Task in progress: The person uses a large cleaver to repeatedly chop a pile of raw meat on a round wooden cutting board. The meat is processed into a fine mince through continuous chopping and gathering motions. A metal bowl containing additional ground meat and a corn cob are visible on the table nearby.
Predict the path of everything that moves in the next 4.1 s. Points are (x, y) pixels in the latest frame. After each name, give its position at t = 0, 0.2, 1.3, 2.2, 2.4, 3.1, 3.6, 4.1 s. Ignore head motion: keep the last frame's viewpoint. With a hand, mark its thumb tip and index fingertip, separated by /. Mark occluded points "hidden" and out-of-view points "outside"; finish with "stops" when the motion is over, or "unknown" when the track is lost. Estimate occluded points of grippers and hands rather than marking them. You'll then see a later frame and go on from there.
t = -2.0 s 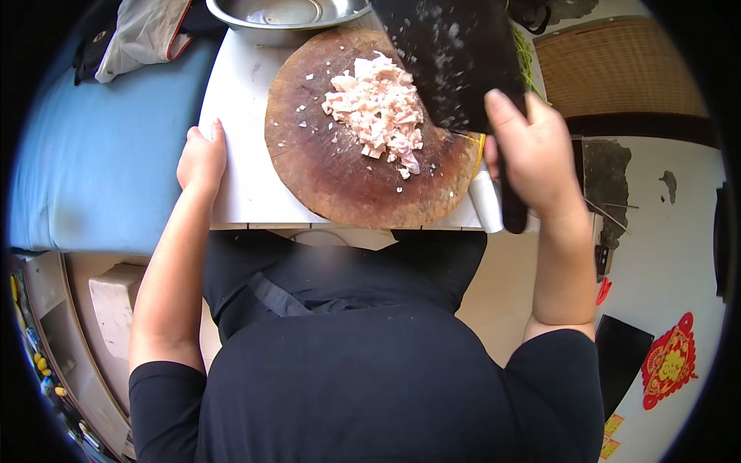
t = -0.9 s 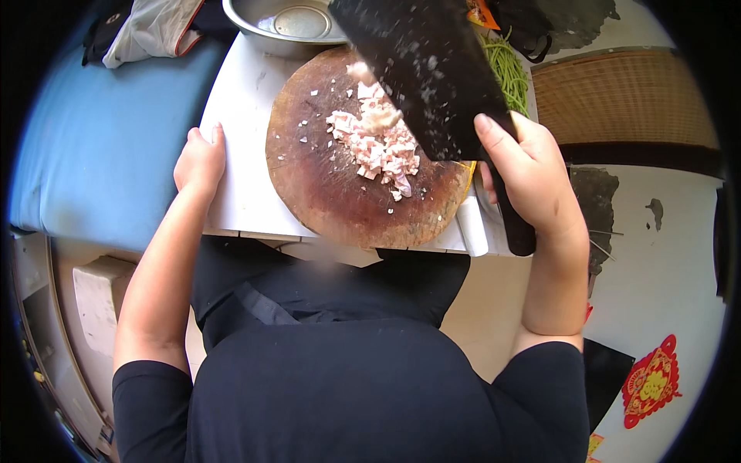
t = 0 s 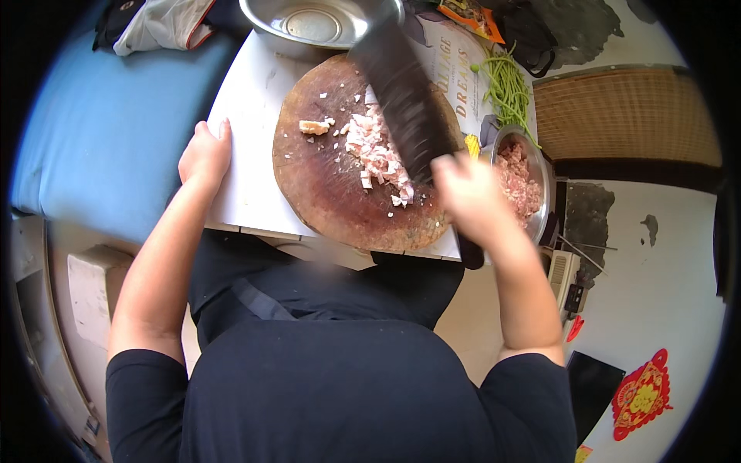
large dark cleaver: (415, 127) (455, 115) (502, 192) (509, 241) (510, 242) (497, 192) (482, 158) (438, 128)
left hand: (226, 121)/(206, 133) (222, 123)/(202, 132) (215, 115)/(196, 123) (391, 293)/(390, 286) (401, 267)/(397, 265) (267, 219)/(275, 224) (233, 168)/(228, 156) (244, 176)/(236, 164)
right hand: (447, 159)/(451, 171) (480, 157)/(477, 176) (495, 214)/(508, 186) (507, 252)/(510, 230) (510, 253)/(515, 233) (515, 216)/(509, 204) (482, 208)/(487, 189) (482, 187)/(479, 171)

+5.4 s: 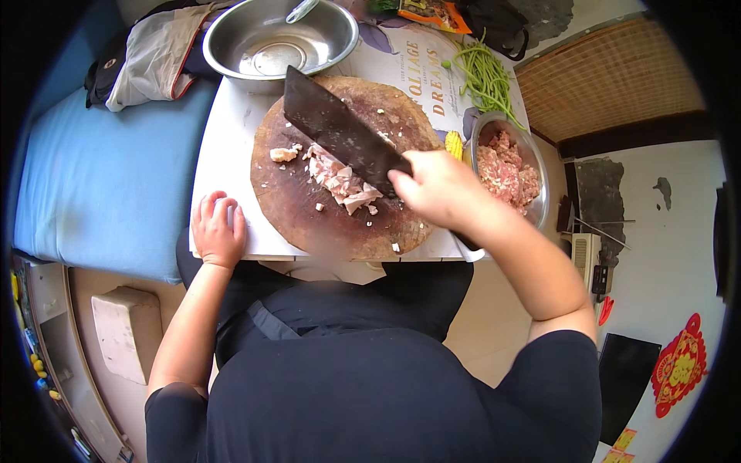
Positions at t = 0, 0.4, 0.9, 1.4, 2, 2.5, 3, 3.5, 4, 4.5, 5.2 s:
large dark cleaver: (359, 145) (347, 135) (341, 124) (370, 106) (366, 133) (381, 113) (420, 101) (371, 136) (366, 126) (435, 97) (394, 126)
right hand: (394, 176)/(402, 172) (384, 164)/(394, 165) (381, 149)/(394, 155) (403, 130)/(405, 139) (402, 159)/(414, 162) (421, 143)/(425, 152) (430, 145)/(440, 156) (410, 164)/(422, 170) (406, 148)/(418, 151) (455, 123)/(456, 145) (431, 145)/(441, 154)

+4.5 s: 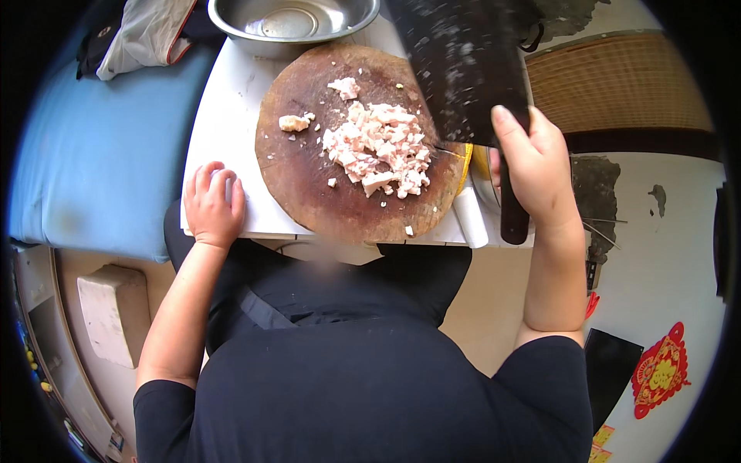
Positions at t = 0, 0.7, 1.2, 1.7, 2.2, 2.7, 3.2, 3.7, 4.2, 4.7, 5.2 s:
large dark cleaver: (472, 81) (421, 105) (474, 89) (431, 103) (421, 114) (444, 93) (482, 85) (434, 108) (420, 114) (386, 126) (383, 120)
right hand: (492, 111)/(487, 133) (460, 129)/(465, 140) (501, 112)/(490, 128) (458, 138)/(463, 151) (449, 141)/(457, 148) (478, 119)/(476, 136) (505, 117)/(498, 137) (461, 137)/(472, 147) (454, 143)/(459, 149) (427, 174)/(430, 170) (424, 159)/(431, 162)

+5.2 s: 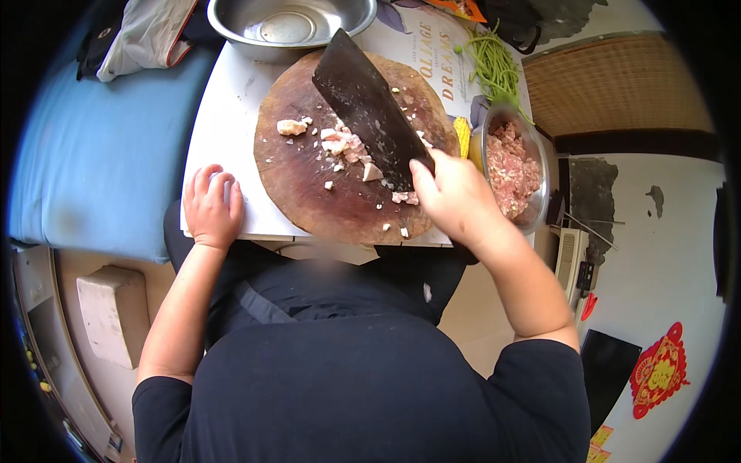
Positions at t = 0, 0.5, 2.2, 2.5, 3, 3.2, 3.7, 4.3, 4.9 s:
large dark cleaver: (377, 122) (388, 112) (376, 126) (398, 118) (372, 135) (414, 119) (389, 119) (405, 103) (382, 114)
right hand: (417, 161)/(425, 164) (434, 150)/(440, 156) (417, 165)/(423, 165) (422, 165)/(427, 163) (416, 169)/(423, 171) (441, 162)/(440, 171) (423, 152)/(431, 156) (446, 136)/(448, 143) (419, 150)/(430, 158)

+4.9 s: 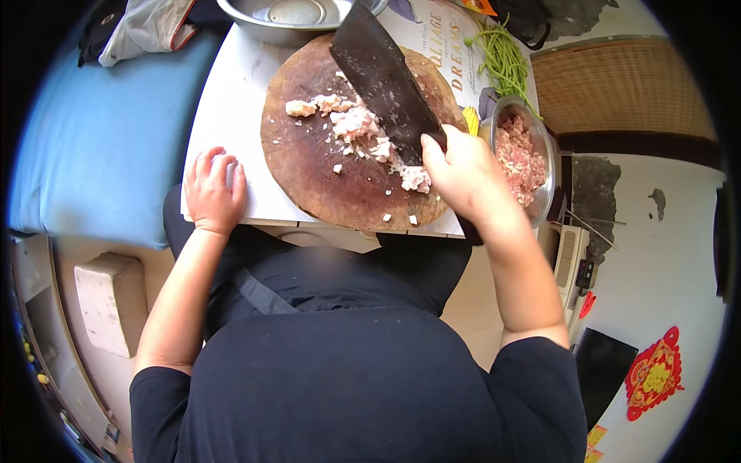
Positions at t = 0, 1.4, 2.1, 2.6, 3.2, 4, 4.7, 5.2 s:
large dark cleaver: (391, 98) (415, 93) (402, 113) (467, 138) (455, 161) (369, 79) (375, 85) (379, 80)
pile of chopped raw meat: (364, 130) (364, 130) (357, 126) (398, 137) stops
left hand: (237, 168)/(232, 160) (234, 169)/(228, 161) (231, 169)/(227, 161) (292, 109)/(287, 105) (350, 88)/(344, 82) (361, 157)/(378, 152) (324, 120)/(306, 104) (324, 108)/(310, 91)
right hand: (428, 136)/(438, 145) (456, 131)/(458, 139) (420, 185)/(426, 161) (456, 228)/(458, 210) (444, 246)/(448, 224) (389, 237)/(419, 201) (455, 245)/(453, 239) (445, 237)/(443, 237)

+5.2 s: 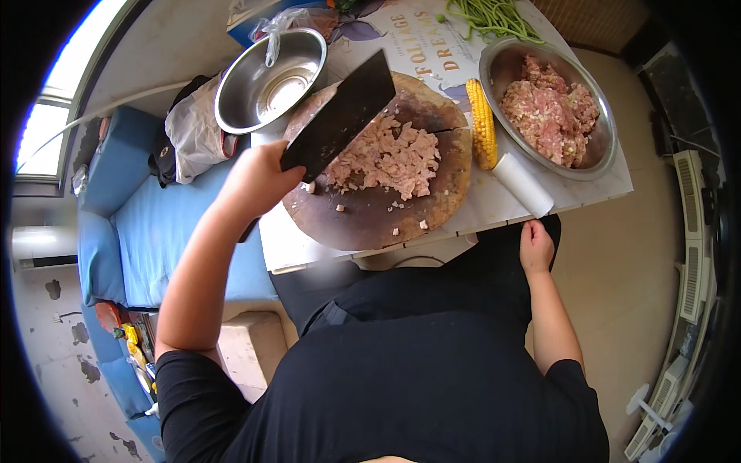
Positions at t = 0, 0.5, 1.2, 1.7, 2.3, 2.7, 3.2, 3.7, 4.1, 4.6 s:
large dark cleaver: (333, 125) (336, 110) (343, 141) (343, 139) (321, 106) (309, 112) (323, 108) (334, 134) (353, 145) (355, 136)
left hand: (302, 171)/(289, 165) (297, 161)/(285, 155) (311, 192)/(296, 185) (309, 185)/(298, 180) (295, 162)/(287, 161) (287, 168)/(276, 164) (300, 173)/(287, 173) (314, 188)/(299, 184) (326, 201)/(309, 194) (327, 188)/(312, 158)

